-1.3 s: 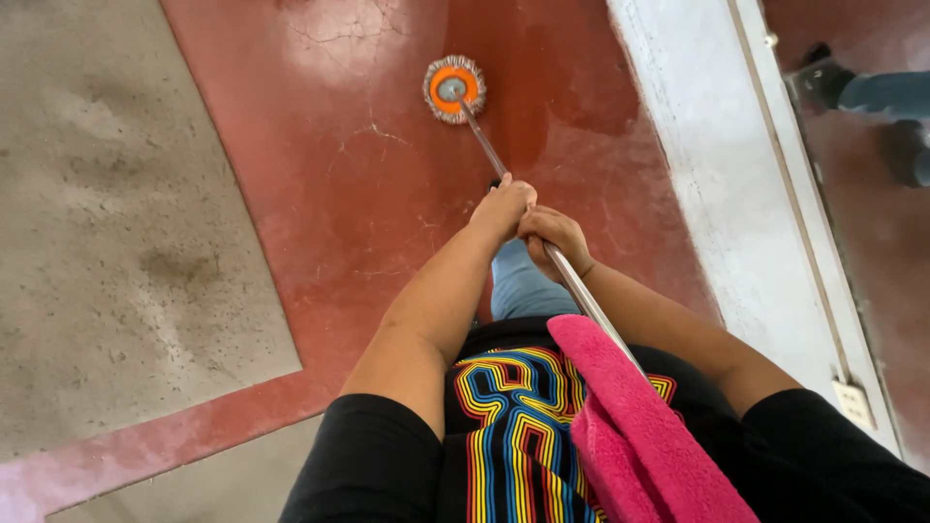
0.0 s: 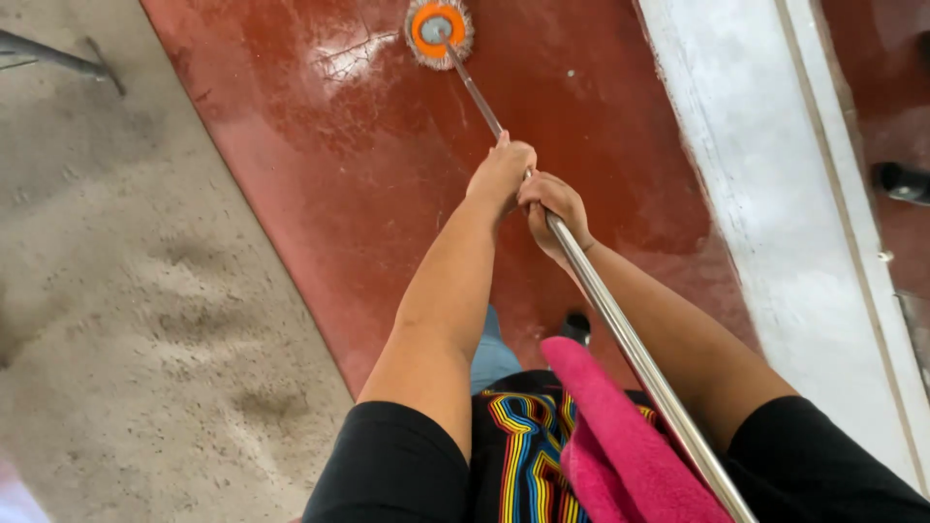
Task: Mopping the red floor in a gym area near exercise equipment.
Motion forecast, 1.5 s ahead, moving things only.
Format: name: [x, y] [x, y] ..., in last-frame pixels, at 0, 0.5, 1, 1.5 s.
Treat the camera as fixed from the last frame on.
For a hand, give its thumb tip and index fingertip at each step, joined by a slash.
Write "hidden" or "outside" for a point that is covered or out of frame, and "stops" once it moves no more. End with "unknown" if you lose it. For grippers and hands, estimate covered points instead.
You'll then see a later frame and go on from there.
mop with round orange head and metal handle: [530, 182] [533, 232] [580, 403] [572, 429]
left hand: [528, 174]/[525, 175] [534, 213]/[534, 211] [574, 376]/[569, 371] [554, 386]/[557, 380]
right hand: [531, 193]/[521, 199] [536, 256]/[524, 262] [588, 460]/[581, 467] [586, 513]/[585, 514]

